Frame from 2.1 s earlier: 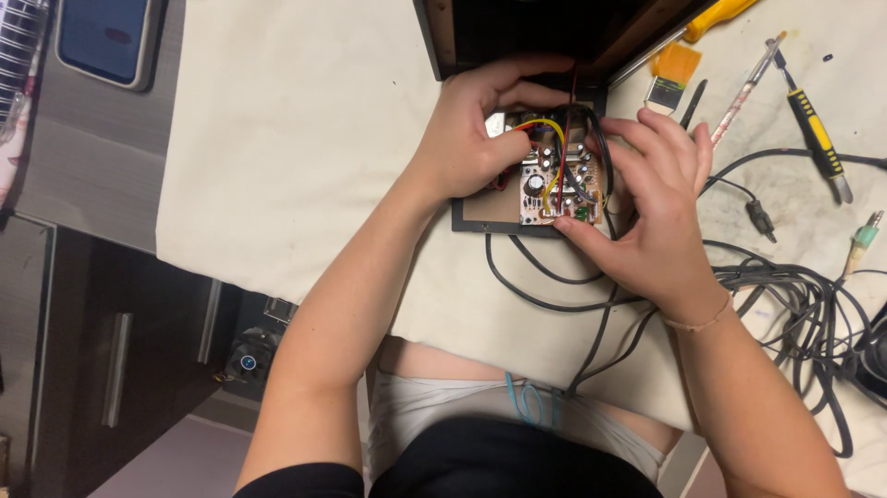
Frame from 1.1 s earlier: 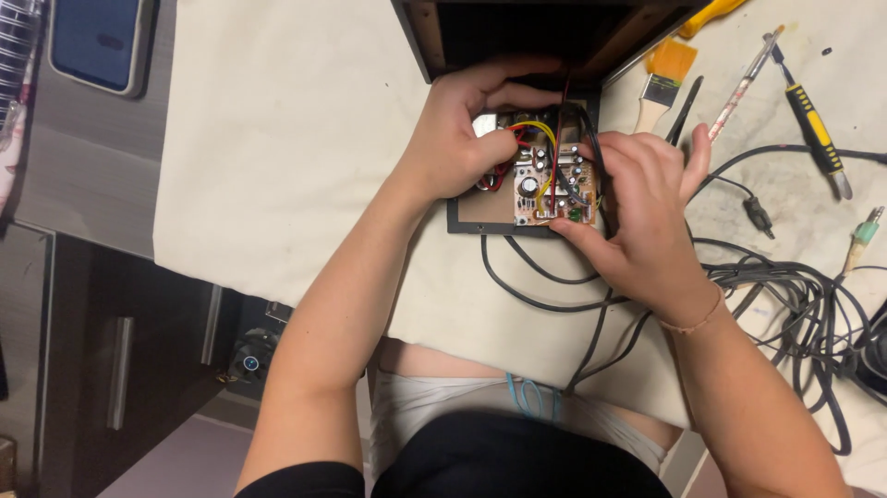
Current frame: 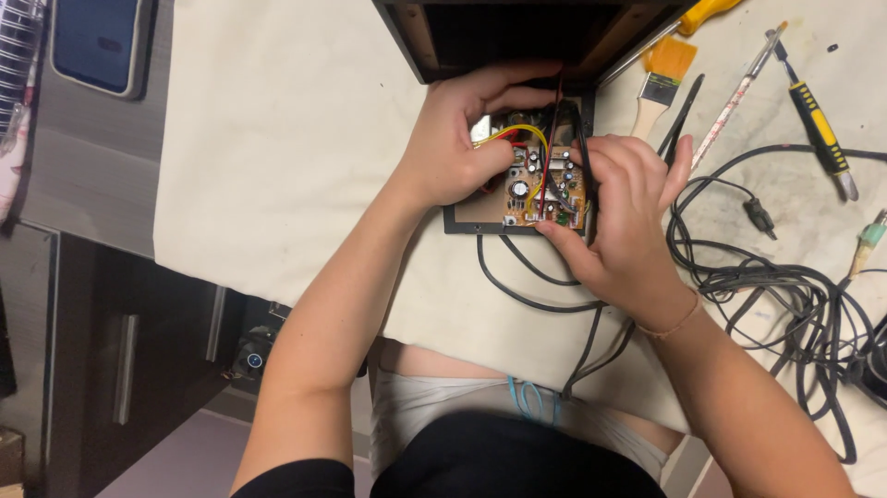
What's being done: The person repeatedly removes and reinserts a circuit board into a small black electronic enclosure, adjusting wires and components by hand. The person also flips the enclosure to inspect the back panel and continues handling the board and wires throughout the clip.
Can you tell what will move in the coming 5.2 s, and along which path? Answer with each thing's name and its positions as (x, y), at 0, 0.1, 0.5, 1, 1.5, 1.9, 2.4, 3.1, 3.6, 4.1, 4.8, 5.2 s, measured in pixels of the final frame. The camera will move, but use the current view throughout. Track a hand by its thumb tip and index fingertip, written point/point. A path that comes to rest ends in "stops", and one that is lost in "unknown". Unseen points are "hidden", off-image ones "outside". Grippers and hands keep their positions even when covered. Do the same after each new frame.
brown circuit board with wires: (545, 187) (545, 187) (562, 193) (569, 177) (569, 184) (569, 180) (563, 183) (566, 178) (567, 180) (564, 181) (551, 184) (544, 186)
left hand: (500, 152)/(548, 70) (502, 154)/(551, 77) (509, 154)/(555, 72) (524, 151)/(551, 97) (523, 176)/(510, 166) (503, 183)/(489, 199) (493, 189)/(434, 117) (516, 151)/(426, 126) (495, 155)/(450, 116) (508, 163)/(449, 104) (495, 173)/(445, 103) (486, 174)/(449, 105)
right hand: (540, 224)/(579, 157) (541, 224)/(579, 159) (561, 229)/(589, 156) (561, 210)/(603, 144) (560, 218)/(601, 154) (559, 215)/(600, 151) (557, 219)/(597, 155) (559, 216)/(603, 148) (563, 217)/(604, 149) (561, 218)/(596, 144) (547, 222)/(585, 151) (532, 226)/(565, 153)

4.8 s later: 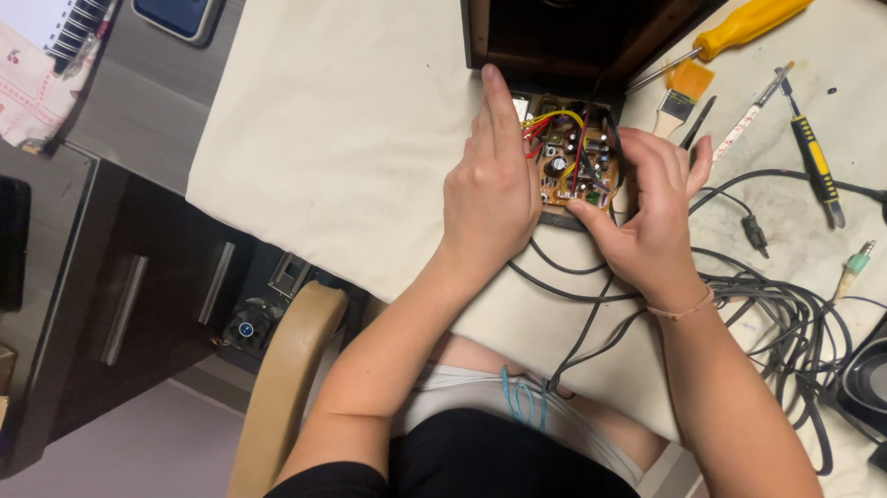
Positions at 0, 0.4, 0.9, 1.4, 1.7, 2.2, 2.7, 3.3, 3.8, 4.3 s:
left hand: (524, 156)/(492, 79) (515, 155)/(495, 84) (558, 163)/(523, 95) (544, 161)/(517, 95) (551, 169)/(524, 97) (546, 172)/(531, 101) (557, 172)/(536, 100) (537, 171)/(533, 94) (523, 164)/(521, 84) (547, 150)/(553, 99)
right hand: (567, 202)/(609, 145) (552, 204)/(591, 144) (567, 213)/(590, 145) (583, 218)/(612, 146) (576, 216)/(605, 149) (581, 209)/(607, 137) (585, 203)/(604, 133) (575, 228)/(612, 128) (586, 217)/(600, 197) (650, 117)/(657, 118)

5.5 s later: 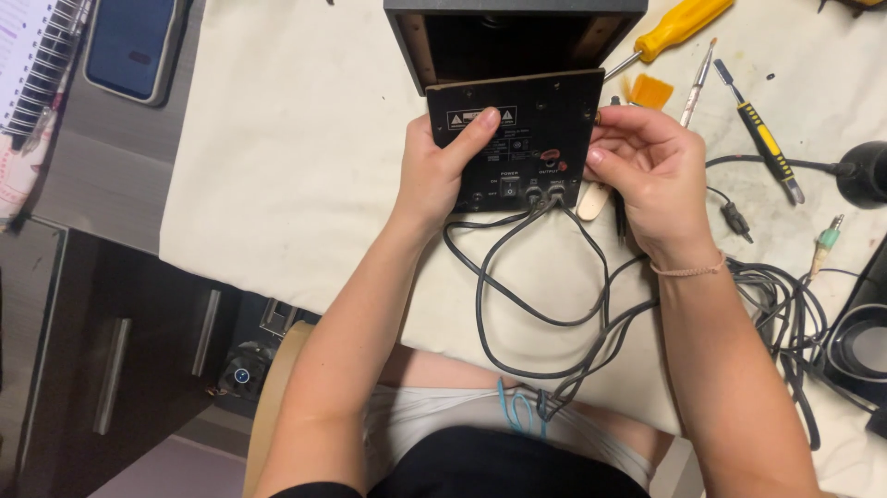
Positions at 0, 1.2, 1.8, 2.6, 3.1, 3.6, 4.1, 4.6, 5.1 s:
brown circuit board with wires: hidden hidden hidden (536, 192) (542, 193) (531, 175) (532, 175) (508, 180) (500, 182)
black back panel with transformer: (513, 144) (519, 150) (518, 146) (510, 210) (514, 193) (504, 177) (500, 176) (486, 177) (485, 173)
left hand: (496, 112)/(486, 137) (501, 118)/(496, 95) (496, 105)/(496, 97) (484, 224)/(480, 163) (493, 233)/(465, 149) (477, 183)/(463, 126) (468, 176)/(455, 117) (496, 189)/(443, 106) (463, 187)/(442, 98)
right hand: (587, 154)/(598, 116) (567, 162)/(569, 108) (570, 158)/(578, 105) (569, 196)/(571, 198) (599, 239)/(574, 216) (557, 248)/(560, 201) (547, 234)/(550, 201) (526, 231)/(513, 193) (522, 228)/(518, 180)

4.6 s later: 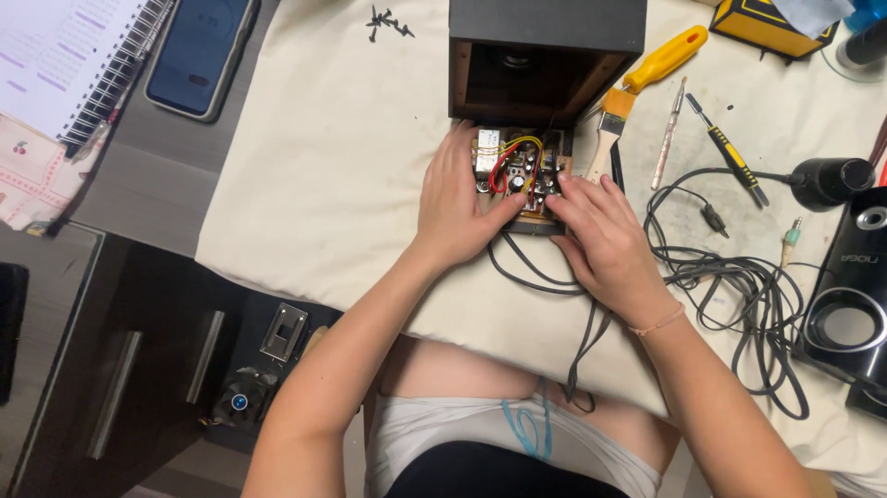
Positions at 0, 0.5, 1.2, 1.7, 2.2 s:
brown circuit board with wires: (538, 187) (529, 190) (533, 163) (541, 126) (563, 91)
black back panel with transformer: (518, 184) (516, 182) (527, 182) (532, 153) (544, 116)
left hand: (527, 195)/(480, 126) (494, 196)/(476, 121) (482, 142)/(472, 120) (482, 163)/(484, 116) (483, 123)/(487, 82)
right hand: (553, 232)/(545, 195) (550, 228)/(549, 184) (564, 185)/(576, 160) (572, 159)/(587, 128) (600, 121)/(612, 95)

